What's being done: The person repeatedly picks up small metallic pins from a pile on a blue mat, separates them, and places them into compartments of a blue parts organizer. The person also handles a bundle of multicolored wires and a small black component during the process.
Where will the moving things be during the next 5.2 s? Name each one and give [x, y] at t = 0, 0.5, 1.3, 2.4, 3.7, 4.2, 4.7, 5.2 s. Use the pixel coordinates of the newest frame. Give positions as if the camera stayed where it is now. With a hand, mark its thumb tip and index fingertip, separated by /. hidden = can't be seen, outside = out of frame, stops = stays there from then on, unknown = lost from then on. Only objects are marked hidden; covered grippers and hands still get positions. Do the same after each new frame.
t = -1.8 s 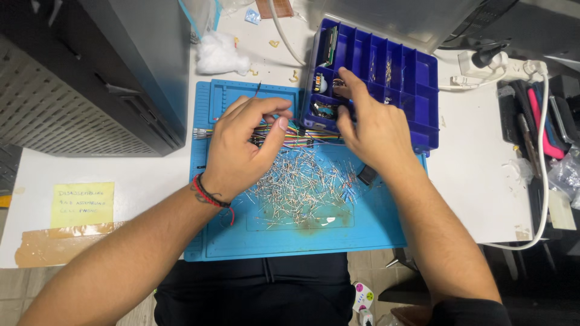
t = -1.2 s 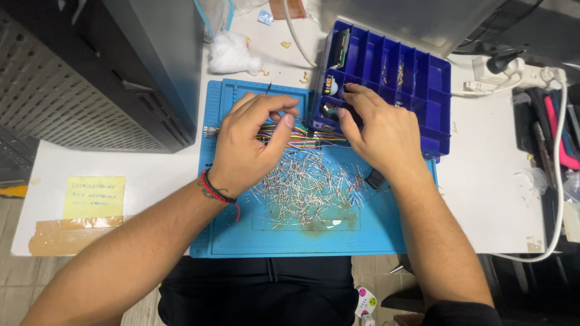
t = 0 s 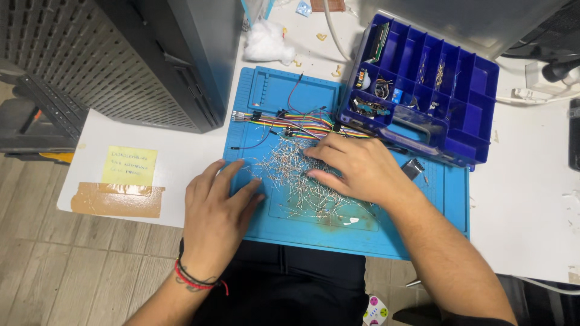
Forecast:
small metallic pin: hidden hidden [313, 162] [327, 154] [324, 161] [324, 156] [326, 160] [328, 158]
left hand: [260, 196]/[258, 182] [254, 197]/[253, 195] [311, 161]/[304, 156] [321, 151]/[325, 153] [322, 165]/[325, 161] [323, 158]/[325, 153] [325, 163]/[328, 159] [325, 161]/[328, 157]
right hand: [308, 172]/[307, 154] [308, 170]/[302, 158] [314, 165]/[312, 162] [325, 154]/[329, 151] [326, 160]/[327, 157] [324, 155]/[330, 146] [325, 160]/[330, 159] [328, 160]/[333, 157]

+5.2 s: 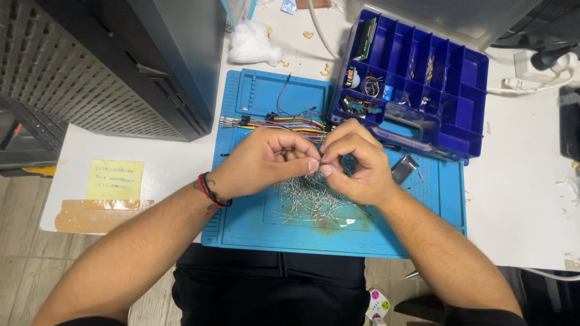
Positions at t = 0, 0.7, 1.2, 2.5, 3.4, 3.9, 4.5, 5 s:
small metallic pin: [320, 163] [318, 161] [321, 157] [320, 148] [319, 147] [322, 154] [320, 158] [323, 154]
left hand: [317, 166]/[320, 161] [310, 162]/[312, 155] [313, 158]/[317, 149] [313, 152]/[316, 143] [318, 157]/[320, 141] [315, 150]/[322, 151] stops
right hand: [319, 165]/[325, 162] [314, 163]/[323, 161] [321, 156]/[322, 158] [322, 145]/[323, 143] [329, 146]/[330, 143] [323, 152]/[324, 150] [323, 157]/[324, 156] [322, 153]/[325, 148]

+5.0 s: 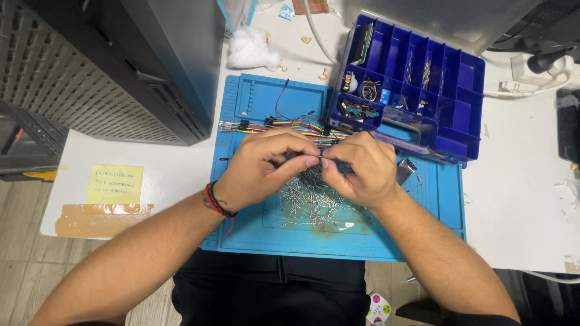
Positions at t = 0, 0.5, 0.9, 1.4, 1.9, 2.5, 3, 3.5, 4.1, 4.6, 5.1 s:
small metallic pin: [321, 158] [321, 160] [320, 155] [446, 64] hidden hidden hidden hidden hidden hidden hidden
left hand: [312, 157]/[317, 154] [315, 160]/[323, 155] [309, 154]/[315, 150] [309, 147]/[313, 138] [306, 186]/[312, 161] [297, 170]/[298, 166] [306, 155]/[305, 155] [310, 154]/[314, 150] [320, 164]/[324, 148] [312, 155]/[321, 152] [316, 158]/[323, 158]
right hand: [320, 157]/[323, 152] [320, 158]/[324, 155] [319, 153]/[321, 150] [446, 77]/[448, 73] [399, 96]/[396, 91] [317, 174]/[318, 165] [316, 167]/[318, 155] [320, 154]/[322, 155] [326, 152]/[328, 152] [326, 153]/[329, 154] [321, 159]/[322, 158]

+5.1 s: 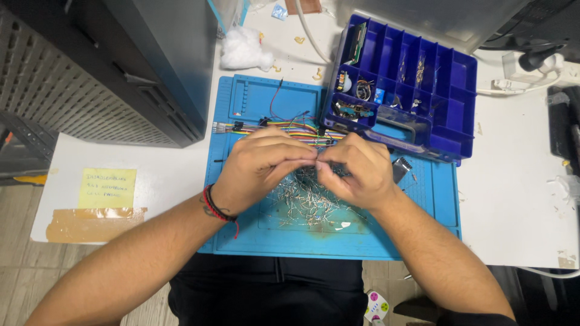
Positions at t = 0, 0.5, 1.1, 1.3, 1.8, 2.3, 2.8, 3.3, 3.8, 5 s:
left hand: [310, 159]/[318, 158] [313, 164]/[319, 154] [313, 164]/[315, 157] [313, 164]/[315, 163] [310, 161]/[307, 159] [311, 160]/[315, 157] [309, 158]/[315, 158] [307, 158]/[313, 158] [307, 158]/[312, 156] [309, 153]/[307, 141]
right hand: [315, 159]/[317, 158] [319, 160]/[320, 158] [318, 161]/[320, 158] [317, 161]/[320, 159] [318, 160]/[320, 158] [317, 157]/[318, 154] [319, 157]/[319, 155] [319, 158]/[319, 156] [317, 152]/[317, 154] [436, 73]/[441, 63]

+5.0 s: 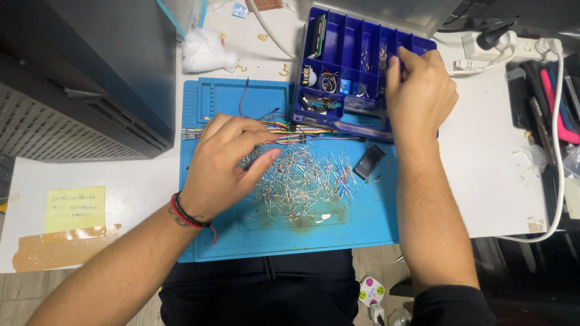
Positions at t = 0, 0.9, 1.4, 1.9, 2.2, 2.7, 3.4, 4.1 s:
small metallic pin: hidden hidden [280, 159] [285, 156] [282, 156] [284, 154] [301, 136] hidden
left hand: [278, 152]/[275, 140] [267, 166]/[262, 172] [272, 160]/[269, 163] [281, 159]/[279, 158] [278, 153]/[279, 154] [281, 158]/[279, 153] [277, 153]/[273, 132] [275, 150]/[274, 137]
right hand: [397, 60]/[401, 49] [286, 181]/[284, 163] [286, 161]/[285, 158] [286, 159]/[287, 151] [288, 156]/[287, 153] [290, 154]/[291, 151] [307, 137]/[307, 137] [408, 63]/[407, 43]

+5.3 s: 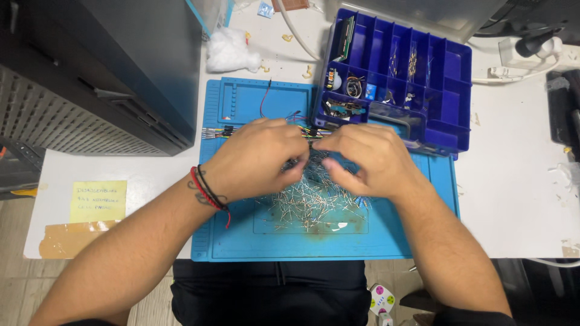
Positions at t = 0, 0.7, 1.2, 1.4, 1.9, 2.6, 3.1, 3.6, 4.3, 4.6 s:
small metallic pin: hidden [324, 135] [430, 57] [438, 51] hidden hidden hidden hidden hidden hidden
left hand: [302, 163]/[297, 165] [308, 139]/[304, 142] [313, 143]/[310, 144] [319, 147]/[320, 143] [313, 142]/[320, 120] [316, 144]/[322, 125] [318, 148]/[328, 131] [321, 145]/[330, 141] [316, 147]/[323, 142] [313, 143]/[318, 134]
right hand: [321, 159]/[314, 147] [334, 129]/[332, 128] [433, 68]/[444, 58] [439, 63]/[440, 58] [328, 143]/[331, 122] [321, 146]/[323, 141] [331, 137]/[332, 135] [332, 138]/[331, 141] [326, 144]/[326, 146] [326, 137]/[324, 140]

